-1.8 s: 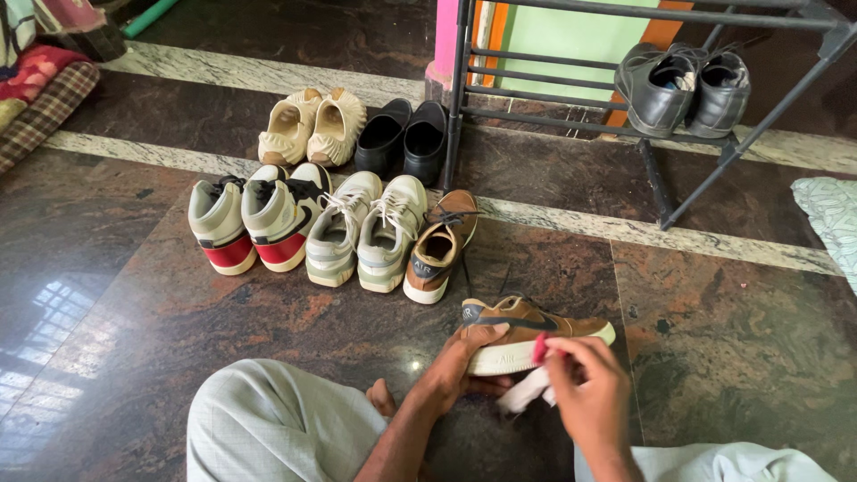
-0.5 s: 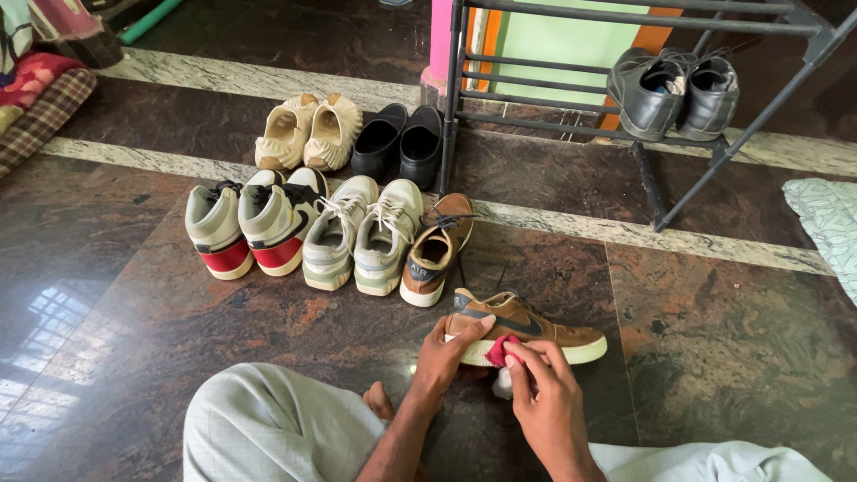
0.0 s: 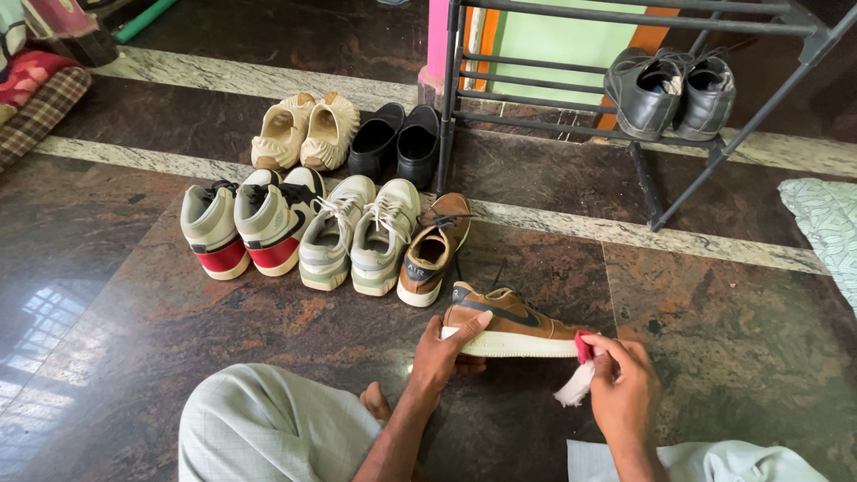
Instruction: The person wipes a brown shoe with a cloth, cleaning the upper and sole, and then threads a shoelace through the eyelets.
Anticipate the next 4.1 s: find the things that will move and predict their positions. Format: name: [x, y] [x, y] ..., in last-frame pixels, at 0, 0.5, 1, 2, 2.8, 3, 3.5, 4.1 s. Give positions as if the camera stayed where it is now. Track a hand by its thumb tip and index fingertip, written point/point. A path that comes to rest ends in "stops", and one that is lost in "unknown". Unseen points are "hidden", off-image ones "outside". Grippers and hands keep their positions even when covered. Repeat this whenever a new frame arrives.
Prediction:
brown sneaker with white sole: [520, 328] [516, 331] [518, 330] [538, 334] [530, 351] [537, 343] [533, 342] [541, 342]
red and white cloth: [580, 370] [559, 378] [569, 373] [508, 350] [573, 342] [508, 357] [541, 362] [505, 377]
left hand: [481, 317]/[461, 322] [493, 330]/[468, 323] [494, 330]/[467, 324] [511, 379]/[484, 319] [490, 334]/[497, 358] [490, 331]/[512, 374] [484, 324]/[505, 376] [497, 336]/[463, 327]
right hand: [596, 350]/[589, 336] [578, 356]/[560, 342] [588, 357]/[574, 345] [511, 363]/[510, 341] [571, 345]/[576, 329] [511, 363]/[510, 349] [555, 351]/[559, 336] [496, 374]/[502, 358]

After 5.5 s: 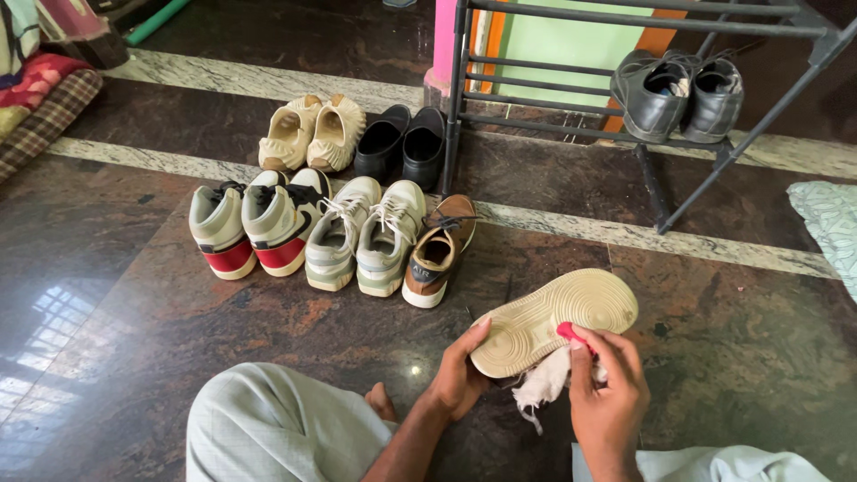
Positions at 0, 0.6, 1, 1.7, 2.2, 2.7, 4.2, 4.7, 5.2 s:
brown sneaker with white sole: [552, 319] [546, 325] [535, 324] [531, 329] [535, 334] [536, 337] [532, 337] [531, 340] [536, 343]
red and white cloth: [552, 368] [538, 379] [530, 383] [544, 380] [545, 387] [548, 392] [547, 396] [545, 394] [556, 391]
left hand: [481, 321]/[509, 316] [485, 327]/[497, 323] [485, 332]/[493, 321] [493, 340]/[466, 315] [496, 346]/[469, 316] [502, 352]/[475, 316] [496, 353]/[471, 315] [503, 355]/[480, 317] [503, 361]/[477, 318]
right hand: [578, 343]/[580, 327] [560, 360]/[546, 334] [553, 364]/[541, 341] [547, 355]/[543, 341] [545, 355]/[554, 342] [548, 351]/[558, 341] [546, 362]/[547, 349] [546, 358]/[549, 345] [549, 359]/[577, 352]

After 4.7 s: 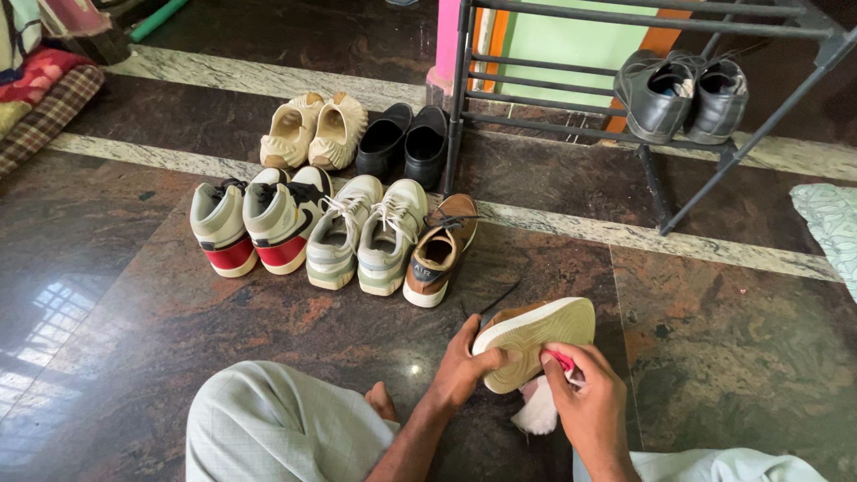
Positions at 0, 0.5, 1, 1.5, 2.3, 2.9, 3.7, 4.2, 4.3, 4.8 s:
red and white cloth: [546, 395] [558, 392] [557, 389] [555, 391] [556, 388] [571, 379] [558, 385] [553, 386] [546, 388] [571, 379]
right hand: [548, 359]/[550, 345] [551, 360]/[579, 353] [552, 360]/[581, 356] [548, 362]/[579, 361] [552, 358]/[583, 359] [559, 352]/[590, 366] [546, 362]/[578, 370] [543, 360]/[571, 370] [536, 360]/[567, 371] [559, 355]/[592, 364]

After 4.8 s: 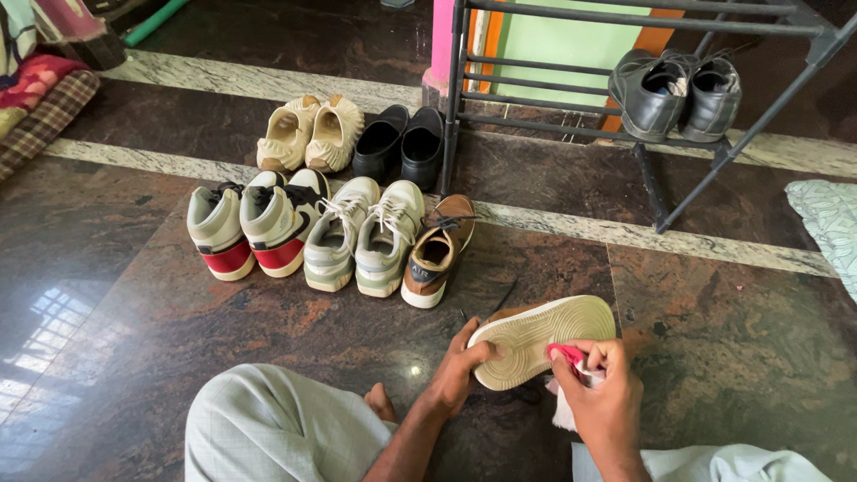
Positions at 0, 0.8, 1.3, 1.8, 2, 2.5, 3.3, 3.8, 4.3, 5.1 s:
red and white cloth: [568, 378] [557, 389] [548, 392] [561, 384] [557, 384] [549, 389] [545, 392] [555, 384] [544, 389] [541, 389]
right hand: [555, 353]/[589, 362] [546, 361]/[582, 363] [543, 360]/[575, 367] [554, 354]/[585, 363] [552, 353]/[582, 368] [539, 360]/[573, 366] [535, 364]/[567, 368] [551, 354]/[579, 369] [535, 361]/[565, 367] [531, 363]/[558, 370]

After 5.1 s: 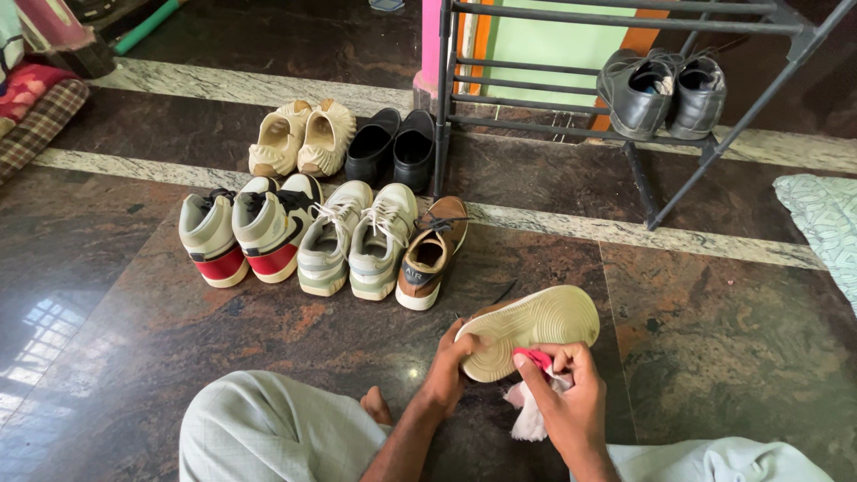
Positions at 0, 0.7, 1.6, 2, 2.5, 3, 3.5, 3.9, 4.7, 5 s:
brown sneaker with white sole: [528, 329] [527, 318] [539, 343] [535, 330] [528, 324] [534, 335] [537, 335] [538, 334] [538, 331] [534, 338]
red and white cloth: [534, 388] [509, 377] [547, 385] [516, 374] [514, 378] [542, 379] [557, 377] [563, 376] [550, 377] [557, 374]
left hand: [479, 345]/[484, 321] [456, 319]/[495, 317] [474, 327]/[510, 339] [469, 325]/[513, 339] [464, 324]/[508, 335] [469, 324]/[515, 343] [469, 324]/[514, 338] [467, 321]/[512, 337] [469, 324]/[518, 340] [473, 327]/[526, 353]
right hand: [523, 362]/[550, 369] [492, 373]/[510, 368] [546, 348]/[575, 357] [498, 369]/[530, 375] [495, 369]/[525, 377] [532, 355]/[562, 365] [553, 348]/[583, 359] [564, 346]/[593, 359] [549, 344]/[576, 356] [561, 344]/[600, 343]

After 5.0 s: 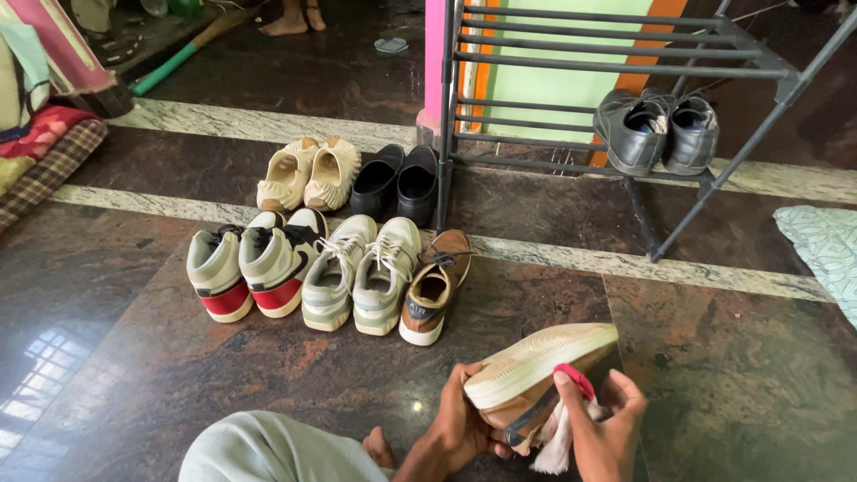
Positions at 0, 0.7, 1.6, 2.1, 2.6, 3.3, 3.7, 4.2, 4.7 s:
brown sneaker with white sole: [538, 375] [536, 385] [519, 376] [515, 361] [533, 373] [536, 383] [512, 366] [497, 360] [493, 357]
red and white cloth: [562, 412] [561, 404] [536, 416] [536, 418] [556, 413] [562, 408] [539, 417] [524, 429] [520, 443]
left hand: [476, 363]/[531, 391] [531, 417]/[509, 384] [504, 370]/[493, 377] [498, 362]/[497, 360] [520, 380]/[509, 366] [524, 385]/[516, 381] [504, 372]/[497, 372] [476, 356]/[482, 364] [466, 350]/[493, 371]
right hand: [566, 381]/[605, 380] [542, 392]/[571, 363] [516, 409]/[526, 398] [517, 408]/[529, 397] [537, 392]/[552, 381] [544, 385]/[557, 376] [517, 407]/[527, 395] [502, 424]/[509, 411] [502, 441]/[507, 429]

